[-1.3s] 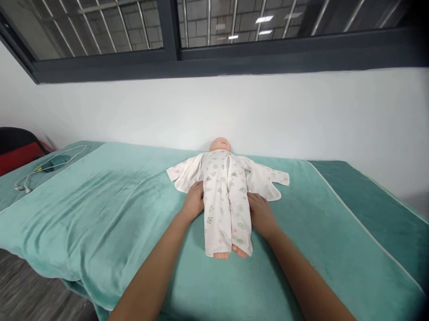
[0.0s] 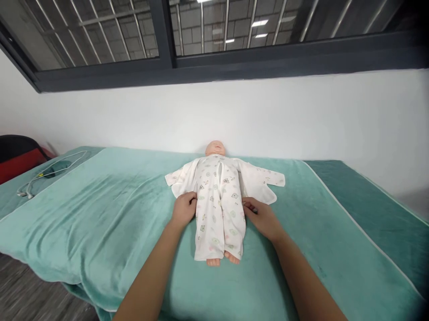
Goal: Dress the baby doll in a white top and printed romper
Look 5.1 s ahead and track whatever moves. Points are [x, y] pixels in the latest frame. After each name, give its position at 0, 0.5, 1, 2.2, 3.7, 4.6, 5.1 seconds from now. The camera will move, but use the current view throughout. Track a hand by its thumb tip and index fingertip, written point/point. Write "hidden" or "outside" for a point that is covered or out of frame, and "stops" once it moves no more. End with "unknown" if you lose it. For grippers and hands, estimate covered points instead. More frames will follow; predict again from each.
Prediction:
white long-sleeved baby top: [247, 181] [247, 184] [222, 182] [218, 181] [219, 189] stops
left hand: [193, 199]/[197, 202] [176, 185]/[173, 182] [175, 185]/[175, 185] [201, 172]/[205, 168] [214, 154]/[215, 155] [216, 151]/[217, 152] [219, 152]/[216, 152]
right hand: [244, 205]/[239, 202] [266, 185]/[270, 193] [233, 172]/[228, 177] [241, 173]/[239, 176] [223, 150]/[222, 154] [219, 152]/[217, 153] [216, 158]/[215, 156]

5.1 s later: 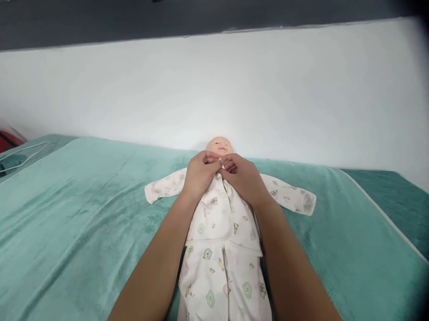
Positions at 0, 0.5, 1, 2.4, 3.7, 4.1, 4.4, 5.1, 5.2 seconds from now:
white long-sleeved baby top: [223, 203] [223, 205] [223, 206] [217, 207] stops
left hand: [225, 160]/[220, 158] [225, 163]/[219, 157] [220, 165]/[220, 157] [214, 176]/[217, 176] [218, 179]/[218, 182] [218, 177]/[218, 182] [218, 177]/[218, 180] [221, 176]/[223, 184] [222, 177]/[224, 183]
right hand: [220, 169]/[219, 164] [220, 171]/[219, 164] [218, 172]/[219, 159] [224, 189]/[220, 184] [227, 183]/[225, 176] [223, 185]/[223, 178] [224, 184]/[225, 177] [222, 191]/[223, 180] [222, 191]/[222, 181]

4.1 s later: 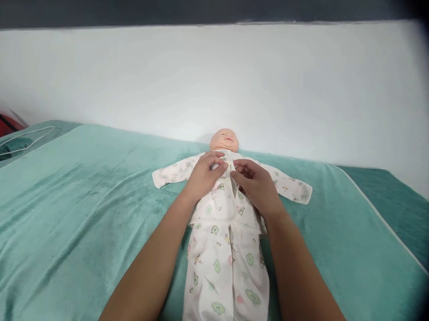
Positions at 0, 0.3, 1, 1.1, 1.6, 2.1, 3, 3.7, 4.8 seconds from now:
left hand: [226, 164]/[226, 168] [226, 164]/[226, 167] [230, 163]/[231, 170] [231, 163]/[231, 170] [225, 167]/[228, 163] [222, 169]/[235, 155] [223, 168]/[229, 151] [220, 167]/[233, 161] [226, 188]/[225, 190]
right hand: [231, 171]/[231, 165] [233, 170]/[233, 164] [230, 176]/[230, 167] [229, 177]/[230, 168] [229, 179]/[230, 157] [237, 191]/[238, 191] [231, 168]/[226, 157] [237, 168]/[235, 159] [232, 199]/[233, 199]

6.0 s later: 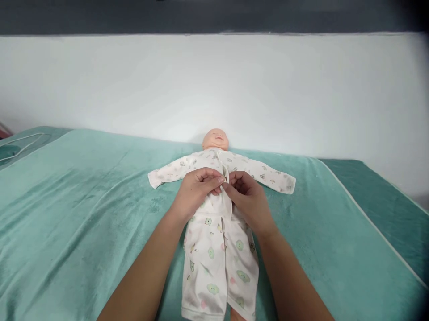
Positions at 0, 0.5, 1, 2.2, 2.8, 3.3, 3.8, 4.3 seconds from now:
left hand: [225, 178]/[224, 180] [224, 180]/[222, 178] [221, 183]/[225, 174] [188, 213]/[193, 206] [179, 225]/[180, 227] [184, 224]/[189, 218] [163, 202]/[159, 194] [157, 183]/[158, 171]
right hand: [224, 182]/[228, 182] [220, 189]/[225, 180] [220, 192]/[218, 179] [228, 183]/[224, 181] [228, 213]/[237, 184] [257, 231]/[254, 231] [264, 213]/[261, 208] [288, 181]/[293, 173]

